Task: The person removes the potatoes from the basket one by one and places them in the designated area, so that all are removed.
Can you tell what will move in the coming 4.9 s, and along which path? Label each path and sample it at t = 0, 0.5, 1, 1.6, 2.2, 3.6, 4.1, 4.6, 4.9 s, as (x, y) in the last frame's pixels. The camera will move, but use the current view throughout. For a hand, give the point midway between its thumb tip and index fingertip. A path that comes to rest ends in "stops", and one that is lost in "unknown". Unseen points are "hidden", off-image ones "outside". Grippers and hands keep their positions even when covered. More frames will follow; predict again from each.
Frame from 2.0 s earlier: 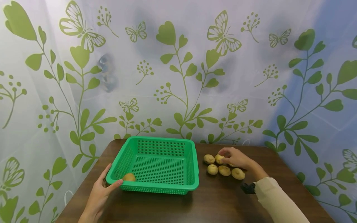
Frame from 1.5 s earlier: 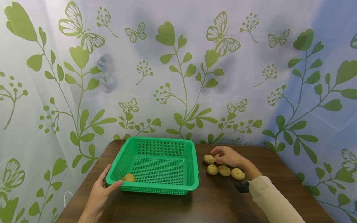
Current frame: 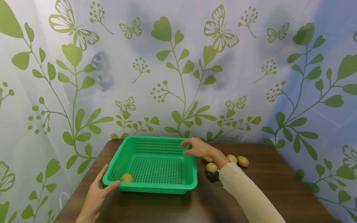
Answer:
yellow potato: (127, 178) (127, 178) (127, 178) (127, 178) (127, 178) (134, 178) (138, 173) (142, 171) (147, 166)
right hand: (184, 151) (169, 154) (160, 154) (140, 160) (131, 175) (134, 181) (137, 176) (141, 173) (146, 169)

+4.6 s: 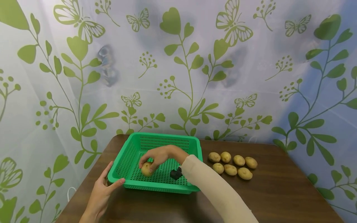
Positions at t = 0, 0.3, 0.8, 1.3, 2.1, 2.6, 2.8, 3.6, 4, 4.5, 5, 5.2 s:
yellow potato: (147, 169) (153, 165) (162, 161) (170, 159) (177, 158) (182, 158) (184, 157) (191, 156) (195, 156) (199, 156) (204, 156) (205, 156)
right hand: (146, 172) (151, 168) (161, 162) (168, 161) (176, 160) (181, 159) (183, 159) (189, 158) (194, 158) (198, 158) (203, 157) (205, 157)

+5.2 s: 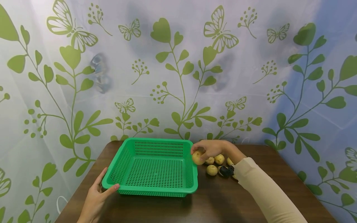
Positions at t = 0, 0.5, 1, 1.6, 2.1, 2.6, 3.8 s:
yellow potato: (198, 157) (203, 159) (208, 160) (217, 160) (225, 161) (236, 163) (253, 175)
right hand: (197, 159) (203, 160) (208, 161) (217, 161) (224, 161) (235, 163) (253, 172)

